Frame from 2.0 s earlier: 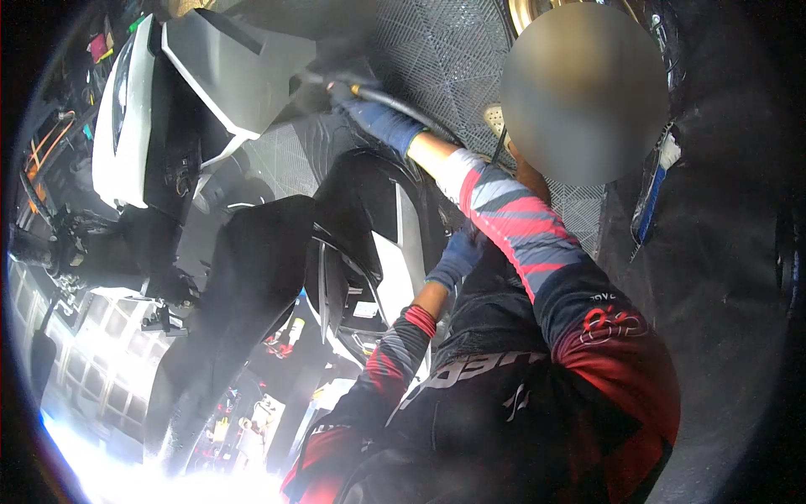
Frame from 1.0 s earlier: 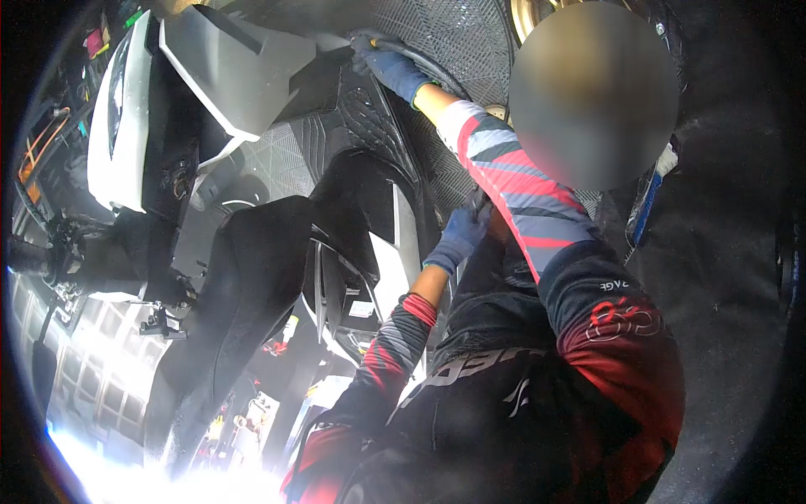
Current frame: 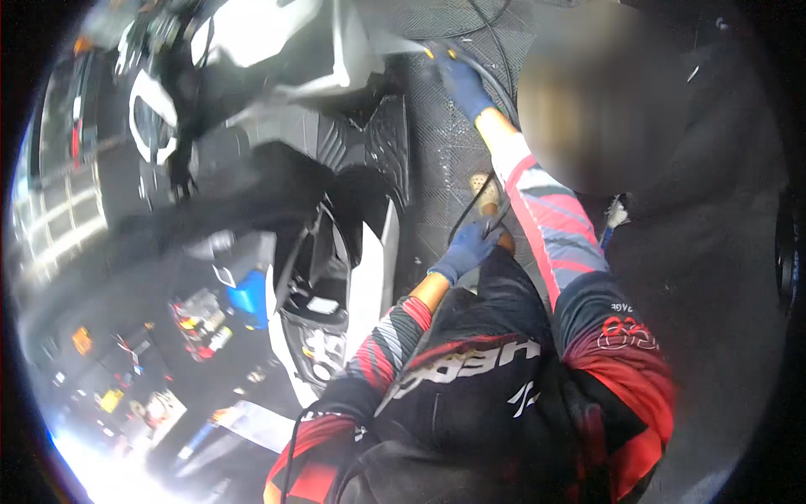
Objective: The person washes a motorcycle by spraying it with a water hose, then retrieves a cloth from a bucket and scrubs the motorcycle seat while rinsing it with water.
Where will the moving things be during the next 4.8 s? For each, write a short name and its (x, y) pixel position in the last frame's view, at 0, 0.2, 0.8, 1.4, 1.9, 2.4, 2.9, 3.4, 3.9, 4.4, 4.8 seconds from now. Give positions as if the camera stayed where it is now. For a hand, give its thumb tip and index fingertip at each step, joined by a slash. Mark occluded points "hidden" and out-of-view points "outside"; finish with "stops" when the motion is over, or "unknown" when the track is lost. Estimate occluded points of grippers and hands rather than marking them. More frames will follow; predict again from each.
pressure washer spray nozzle with black hose: (447, 53) (442, 198) (425, 342) (387, 352) (376, 280) (381, 236) (412, 224) (434, 255) (439, 324) (411, 415) (437, 429)
left hand: (498, 229)/(495, 220) (498, 304)/(497, 291) (490, 409)/(489, 396) (480, 422)/(480, 405) (472, 380)/(469, 364) (477, 340)/(473, 325) (484, 332)/(482, 317) (487, 344)/(485, 332) (443, 377)/(441, 367) (409, 401)/(407, 394) (394, 405)/(393, 399)
right hand: (433, 45)/(424, 50) (426, 191)/(421, 187) (409, 346)/(414, 339) (366, 359)/(370, 345) (360, 281)/(364, 281) (366, 239)/(365, 235) (398, 221)/(401, 226) (422, 258)/(421, 252) (426, 326)/(427, 316) (408, 412)/(406, 406) (432, 431)/(434, 423)

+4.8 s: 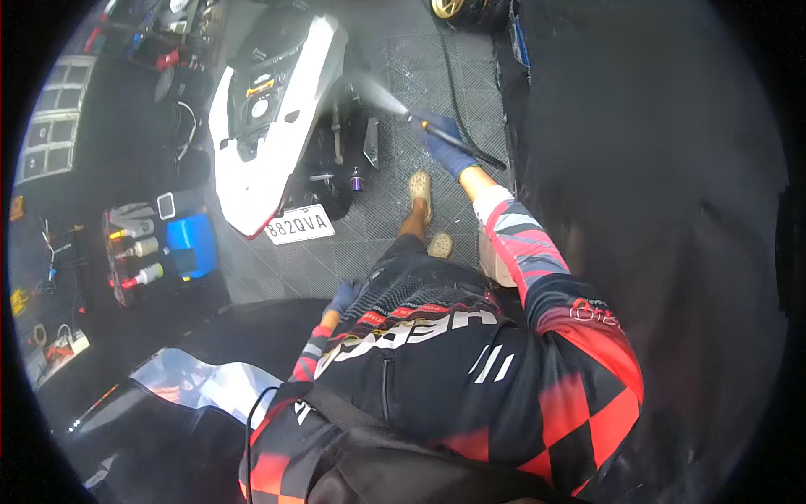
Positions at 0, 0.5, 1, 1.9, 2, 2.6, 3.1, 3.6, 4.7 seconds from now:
pressure washer spray nozzle with black hose: (424, 125) (428, 106) (372, 38) outside outside (382, 32) (166, 290) (156, 186) (147, 186)
left hand: (360, 278)/(359, 276) (324, 303)/(326, 301) (298, 304)/(299, 297) (328, 258)/(324, 253) (326, 249)/(322, 245) (323, 280)/(322, 278) (299, 316)/(297, 313) (220, 284)/(225, 285) (69, 331)/(69, 322)
right hand: (416, 114)/(416, 109) (412, 100)/(412, 93) (353, 34)/(354, 34) outside outside (361, 31)/(366, 25) (145, 274)/(145, 258) (148, 191)/(156, 181) (140, 184)/(149, 168)

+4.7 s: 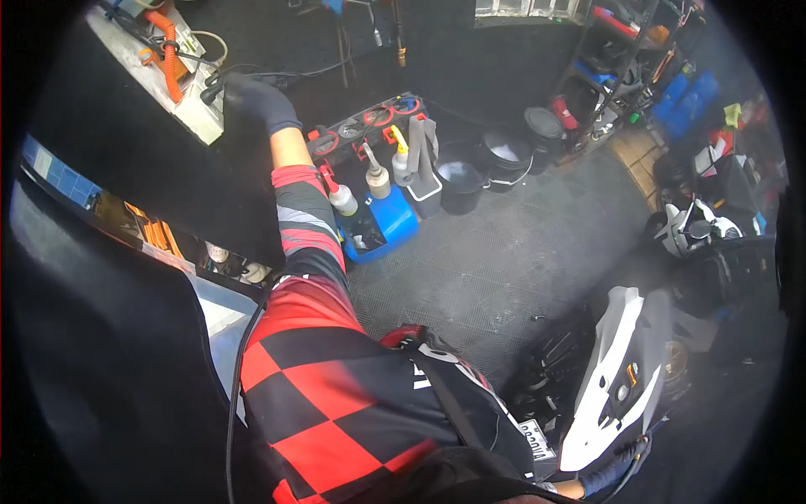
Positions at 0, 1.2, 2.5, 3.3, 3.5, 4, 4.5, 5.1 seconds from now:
pressure washer spray nozzle with black hose: (640, 447) (610, 463) outside (599, 468) (595, 467) (586, 463) (569, 459) (536, 469)
black motorcycle seat: (718, 277) (718, 277) (718, 277) (718, 277) (719, 276) (719, 319) (679, 365) (640, 374)
left hand: (229, 76)/(247, 70) (214, 13)/outside (668, 303)/(666, 306) (757, 227)/(753, 216) (752, 227)/(751, 226) (728, 318)/(739, 309) (695, 348)/(712, 339) (674, 340)/(677, 324)
right hand: (643, 440)/(647, 433) (611, 444)/(607, 441) outside (606, 461)/(608, 460) (602, 459)/(603, 459) (593, 456)/(594, 456) (579, 453)/(577, 454) (547, 469)/(549, 471)

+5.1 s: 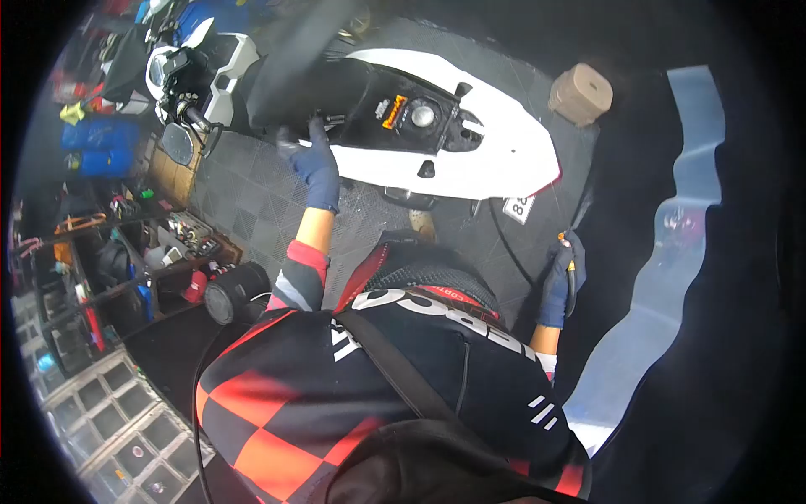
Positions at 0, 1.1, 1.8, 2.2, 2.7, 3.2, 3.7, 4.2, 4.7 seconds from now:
pressure washer spray nozzle with black hose: (569, 261) (539, 270) (550, 306) (551, 321) (537, 318) (419, 358) (345, 386) (343, 382) (351, 405)
curved black metal grab rail: (327, 122) (345, 118) (495, 119) (518, 161) (389, 113) (292, 307) (298, 357) (277, 390) (285, 375)
left hand: (314, 117)/(291, 121) (333, 108)/(337, 117) (403, 176)/(428, 169) (439, 245)/(470, 246) (342, 302)/(388, 259) (291, 406)/(295, 407) (303, 414)/(306, 417) (274, 400)/(278, 396) (256, 373)/(261, 374)
right hand: (566, 242)/(568, 228) (534, 254)/(535, 241) (549, 292)/(553, 278) (550, 305)/(553, 293) (530, 302)/(531, 290) (400, 351)/(400, 332) (329, 381)/(333, 365) (329, 378)/(334, 363) (338, 402)/(345, 388)

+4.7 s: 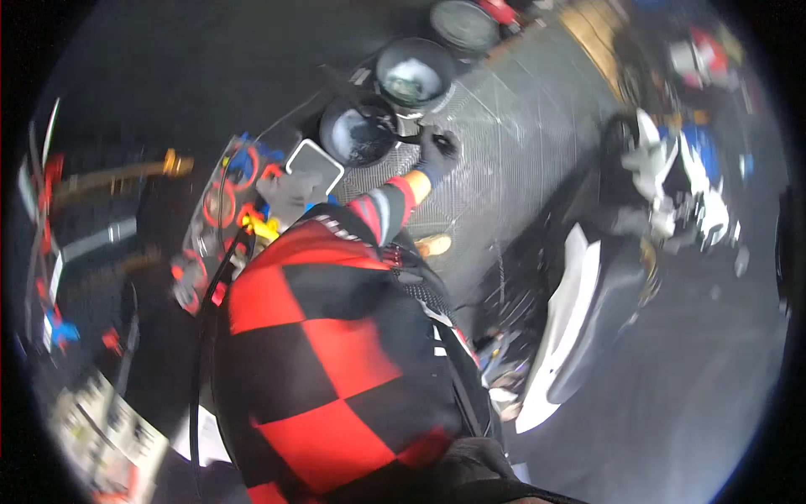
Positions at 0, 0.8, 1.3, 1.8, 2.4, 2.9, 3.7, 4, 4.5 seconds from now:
pressure washer spray nozzle with black hose: (501, 345) (496, 351) (493, 354) (483, 353) (514, 338) (510, 283) (494, 211) (496, 222) (493, 218)
curved black metal grab rail: (368, 113) (376, 135) (368, 144) (361, 152) stops
soapy gray wash cloth: (356, 134) (356, 134) (356, 134) (356, 134) (356, 134) (356, 134) (356, 134) (356, 134) (341, 115)
left hand: (435, 123)/(435, 132) (362, 96)/(372, 88) (361, 75)/(375, 73) (426, 183)/(423, 191) (356, 237)/(351, 229) (358, 165)/(354, 163) (362, 132)/(360, 129) (353, 133)/(351, 132) (347, 126)/(345, 125)
right hand: (506, 336)/(503, 328) (518, 342)/(519, 334) (500, 340)/(505, 335) (490, 343)/(496, 335) (517, 328)/(512, 324) (511, 271)/(509, 264) (494, 203)/(491, 206) (498, 214)/(497, 215) (493, 209)/(489, 211)

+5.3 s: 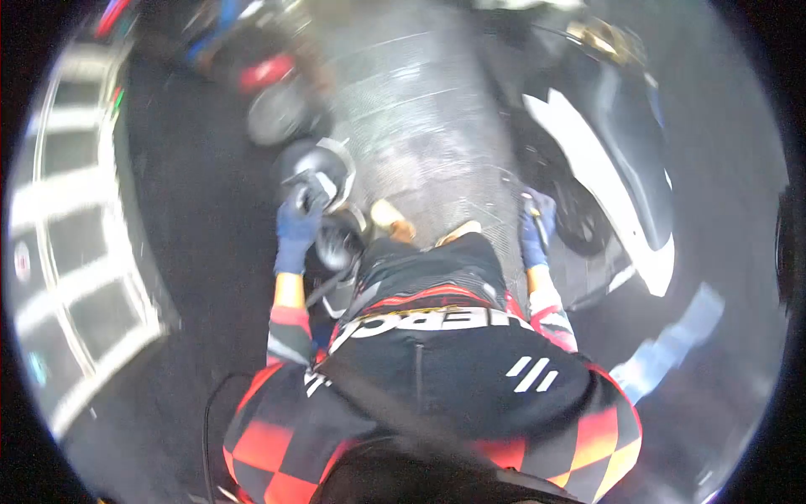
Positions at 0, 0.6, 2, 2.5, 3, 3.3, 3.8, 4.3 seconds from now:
pressure washer spray nozzle with black hose: (533, 210) (643, 289) (650, 220) (669, 215) (619, 212) (641, 202) (712, 207) (689, 218)
soapy gray wash cloth: (312, 192) (700, 204) (660, 181) (675, 175) (643, 171) (654, 167) (719, 170) (696, 179)
left hand: (323, 194)/(311, 188) (729, 152)/(730, 137) (654, 164)/(660, 164) (681, 130)/(685, 131) (635, 168)/(642, 163) (645, 159)/(645, 161) (731, 147)/(738, 152) (692, 150)/(689, 147)
right hand: (525, 199)/(527, 189) (653, 278)/(653, 271) (658, 212)/(654, 211) (679, 215)/(677, 209) (626, 204)/(626, 203) (647, 195)/(646, 191) (718, 205)/(719, 199) (699, 218)/(697, 210)

